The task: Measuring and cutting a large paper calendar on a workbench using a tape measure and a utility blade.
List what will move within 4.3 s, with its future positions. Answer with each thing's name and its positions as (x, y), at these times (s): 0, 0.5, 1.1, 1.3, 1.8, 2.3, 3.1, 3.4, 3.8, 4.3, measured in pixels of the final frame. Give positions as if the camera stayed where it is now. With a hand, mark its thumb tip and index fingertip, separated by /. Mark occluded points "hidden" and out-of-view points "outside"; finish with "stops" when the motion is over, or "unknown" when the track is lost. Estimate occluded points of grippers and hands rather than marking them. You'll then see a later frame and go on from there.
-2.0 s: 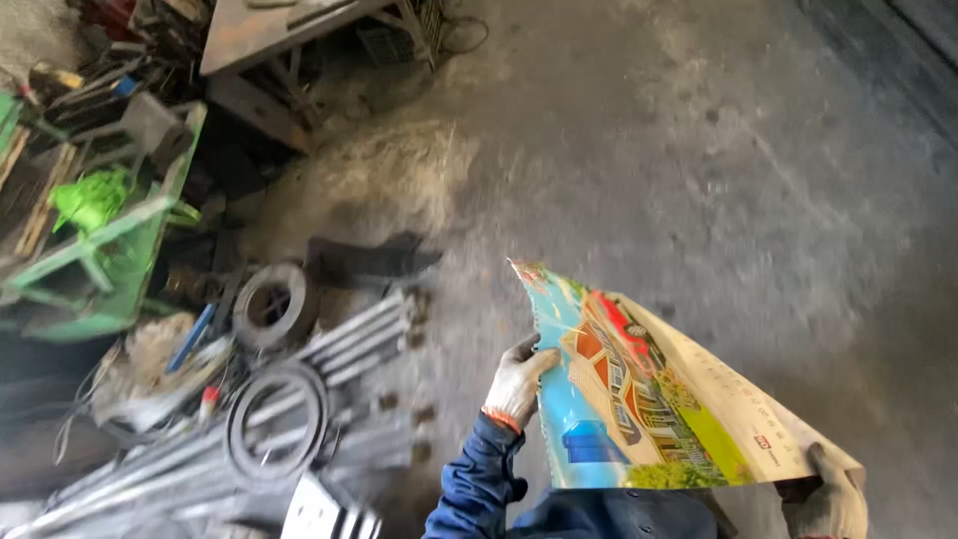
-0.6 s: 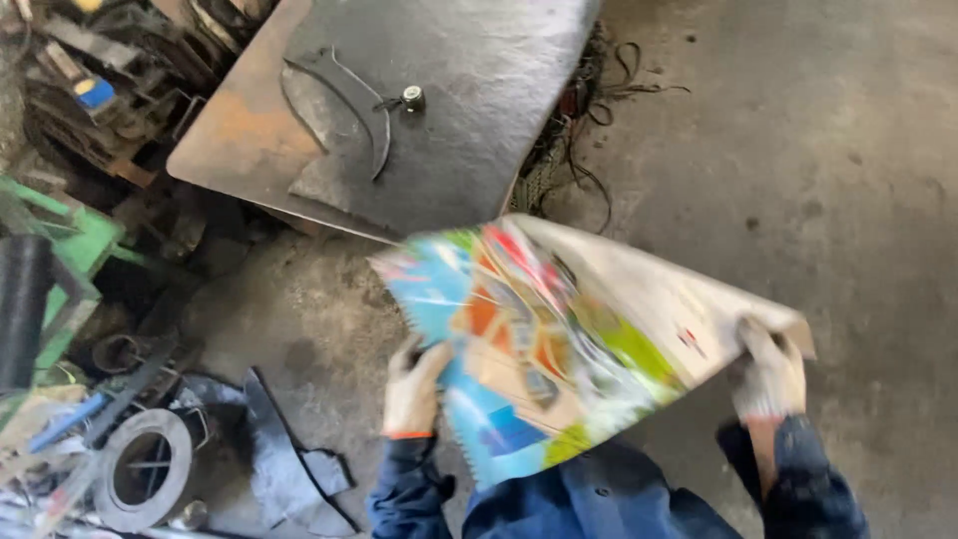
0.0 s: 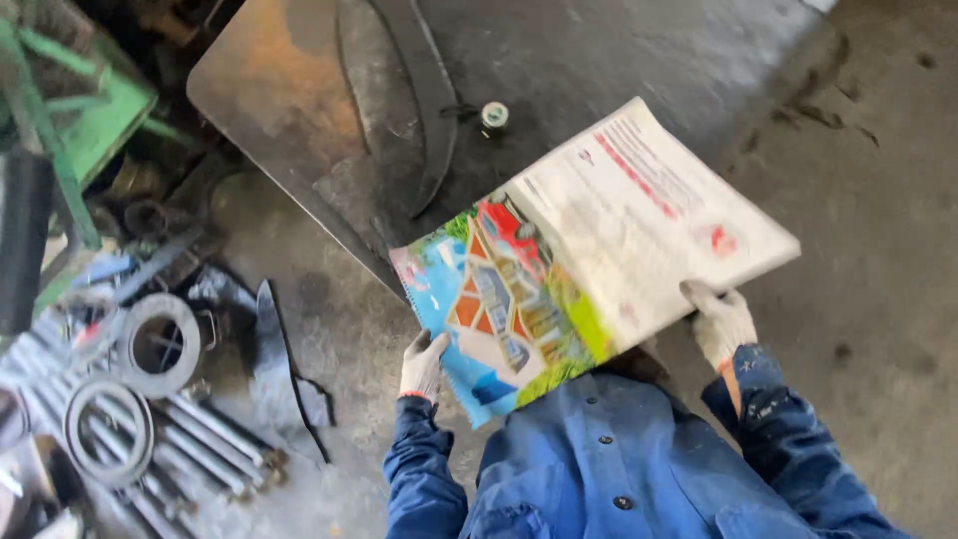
large paper calendar with house picture: (576, 258) (594, 215) (594, 222) (593, 213) (606, 216) stops
black tape measure: (494, 117) (494, 117) (648, 14) (812, 18) (833, 332) (530, 395) (630, 418) (631, 452) (595, 469) (580, 476)
left hand: (443, 337)/(434, 327) (425, 302)/(409, 292) (418, 316)/(405, 307) (420, 306)/(409, 294) (430, 334)/(396, 319) (563, 389)/(520, 349) (649, 435)/(598, 342) (653, 474)/(610, 363) (628, 478)/(561, 390) (560, 431)/(549, 391)
right hand: (690, 285)/(690, 283) (945, 185)/outside (626, 61)/outside (765, 67)/outside (802, 315)/(797, 270) (573, 408)/(552, 366) (662, 396)/(641, 351) (655, 447)/(622, 400) (629, 469)/(591, 423) (580, 427)/(559, 410)

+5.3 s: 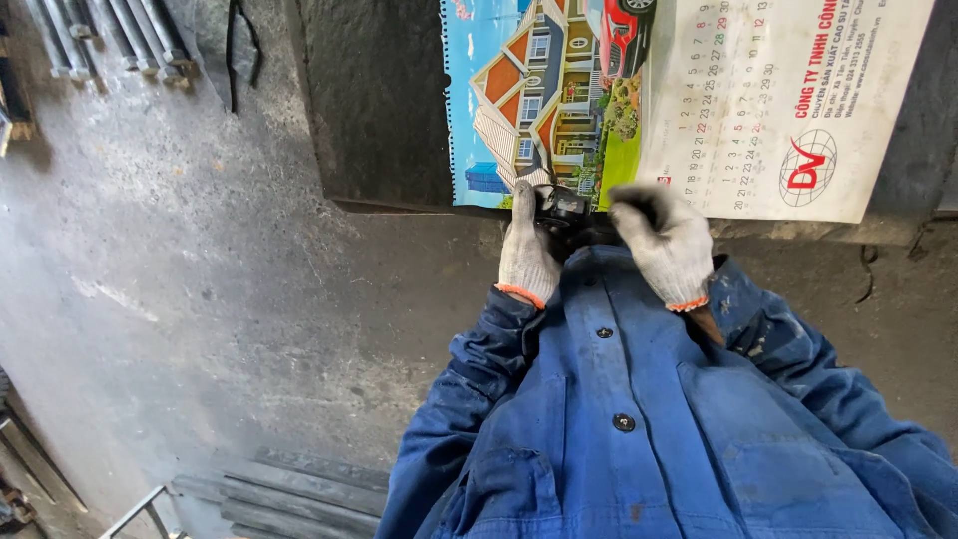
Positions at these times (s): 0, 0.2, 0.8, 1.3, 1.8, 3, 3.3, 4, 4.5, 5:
black tape measure: (561, 213) (564, 219) (525, 272) (441, 294) (469, 282) (473, 268) stops
left hand: (521, 187)/(562, 182) (525, 191)/(567, 186) (550, 284)/(527, 245) (464, 293)/(456, 268) (478, 264)/(482, 264) (477, 243)/(480, 249) (478, 235)/(483, 242) stops
right hand: (618, 213)/(617, 193) (591, 234)/(599, 185) (548, 269)/(546, 259) (515, 229)/(516, 227) (480, 137)/(483, 129) (470, 153)/(475, 146) stops

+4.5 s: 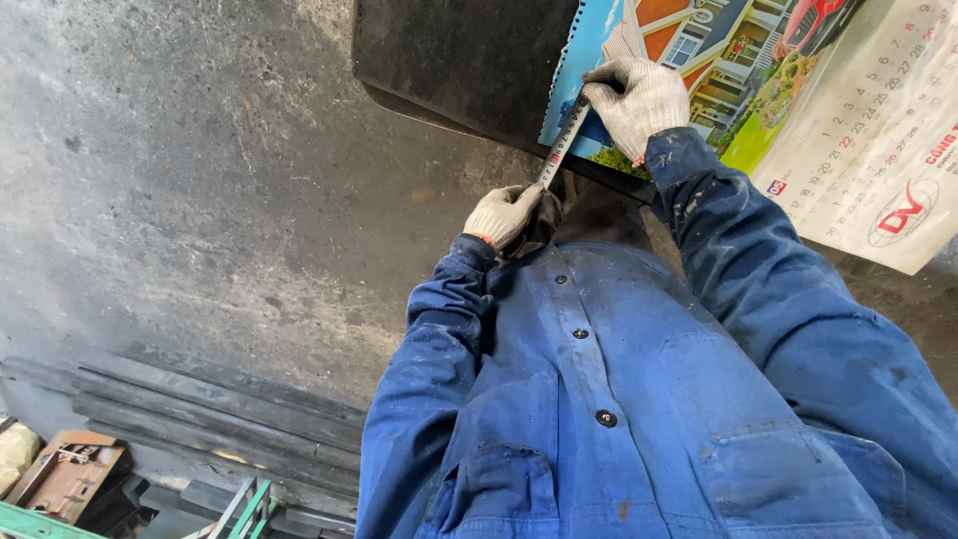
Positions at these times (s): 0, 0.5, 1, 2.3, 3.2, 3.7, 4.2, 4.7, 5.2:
black tape measure: (531, 222) (530, 223) (528, 226) (529, 226) (679, 292) (802, 345) (816, 342) stops
left hand: (538, 185)/(529, 194) (539, 188)/(534, 198) (544, 192)/(538, 213) (537, 191)/(530, 199) (719, 273)/(695, 270) (841, 311)/(813, 321) (839, 296)/(808, 299) (850, 297)/(815, 298) (843, 294)/(806, 294)
right hand: (588, 88)/(590, 79) (590, 87)/(592, 82) (593, 89)/(597, 85) (584, 87)/(583, 81) (865, 251)/(865, 243) outside (953, 229)/(956, 214) (951, 220)/(956, 209) (950, 216)/(956, 208)

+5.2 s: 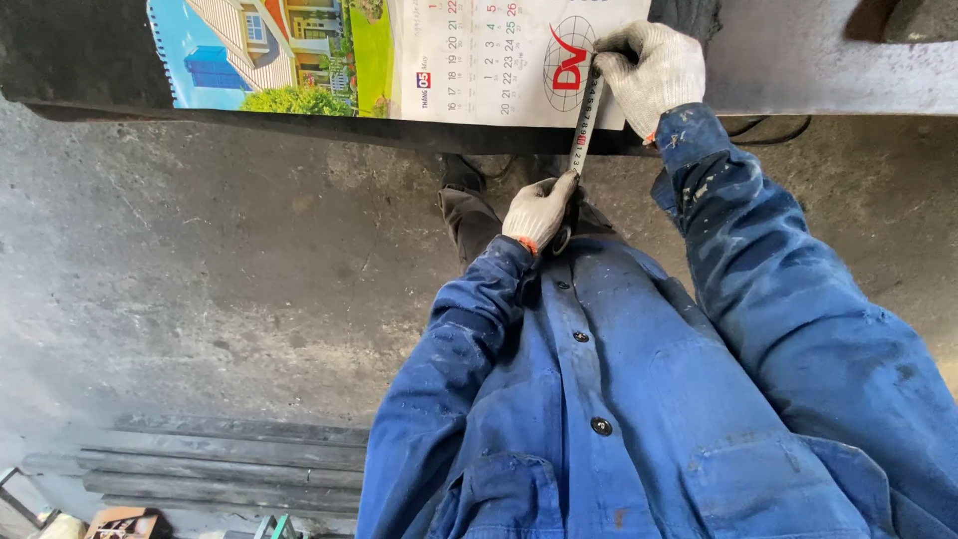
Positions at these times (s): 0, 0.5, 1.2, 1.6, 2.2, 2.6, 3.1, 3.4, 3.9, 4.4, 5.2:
black tape measure: (560, 231) (562, 231) (590, 232) stops
left hand: (572, 175)/(564, 187) (573, 177)/(570, 193) (602, 179)/(607, 200) (601, 182)/(605, 204) (602, 179)/(607, 200) stops
right hand: (600, 55)/(605, 44) (599, 52)/(603, 48) (635, 57)/(635, 43) (635, 59)/(637, 47) (637, 56)/(639, 44) (636, 56)/(640, 45) (638, 55)/(641, 46) (638, 53)/(640, 46) stops

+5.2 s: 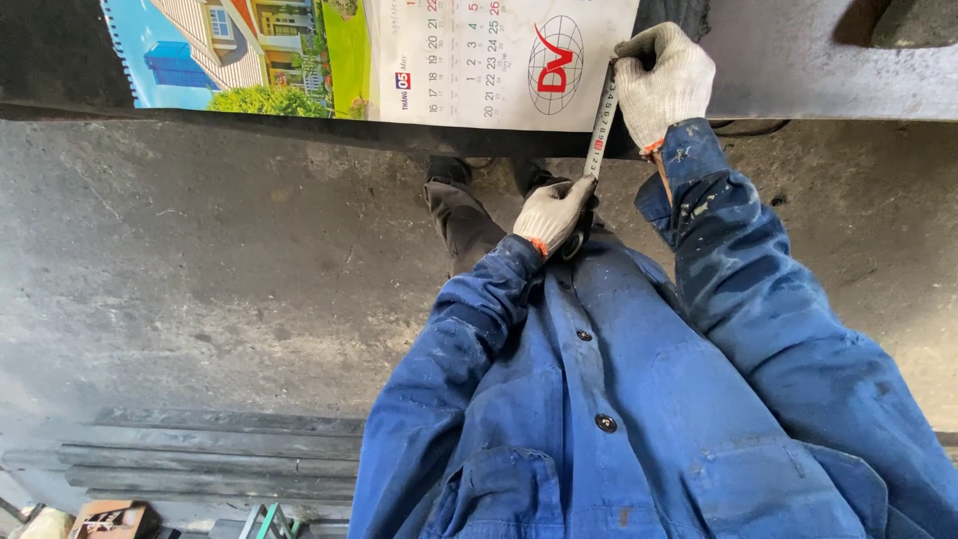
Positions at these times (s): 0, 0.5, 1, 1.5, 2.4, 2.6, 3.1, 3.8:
large paper calendar with house picture: (367, 24) (367, 24) (367, 24) (367, 24) outside outside outside outside
black tape measure: (573, 235) (576, 235) (585, 230) (715, 143) (767, 36) stops
left hand: (590, 179)/(592, 204) (592, 181)/(592, 206) (608, 178)/(605, 204) (723, 162)/(704, 121) (458, 138)/(476, 80) (462, 143)/(476, 69) (450, 105)/(470, 75) (450, 81)/(460, 64)
right hand: (629, 52)/(628, 48) (632, 53)/(632, 49) (676, 67)/(677, 49) (736, 112)/(726, 99) (607, 140)/(619, 88) (606, 129)/(611, 100) (618, 107)/(622, 95) (629, 93)/(635, 6)

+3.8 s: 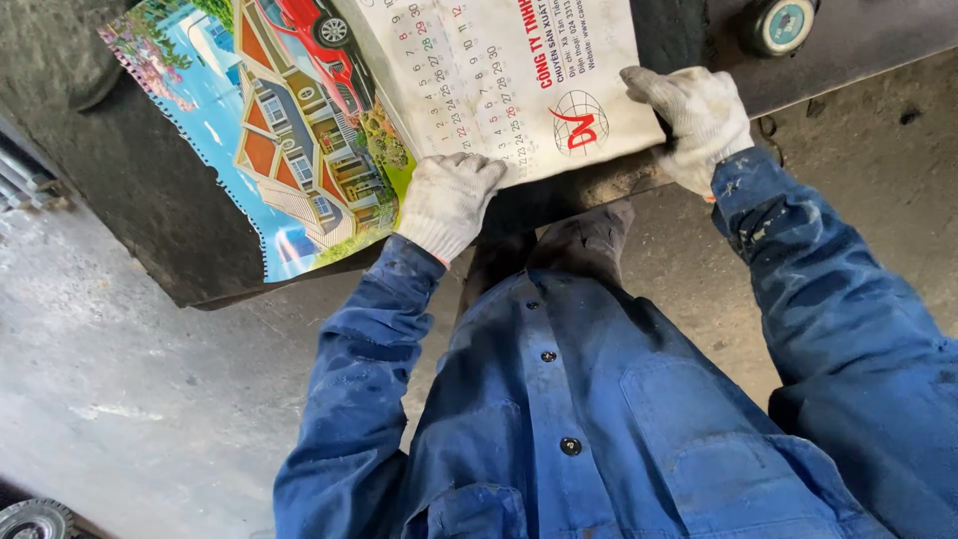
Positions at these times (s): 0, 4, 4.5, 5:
large paper calendar with house picture: (386, 93) (386, 110) (387, 100) (406, 80)
left hand: (494, 188)/(498, 171) (287, 236)/(274, 234) (292, 236)/(278, 233) (282, 222)/(266, 218)

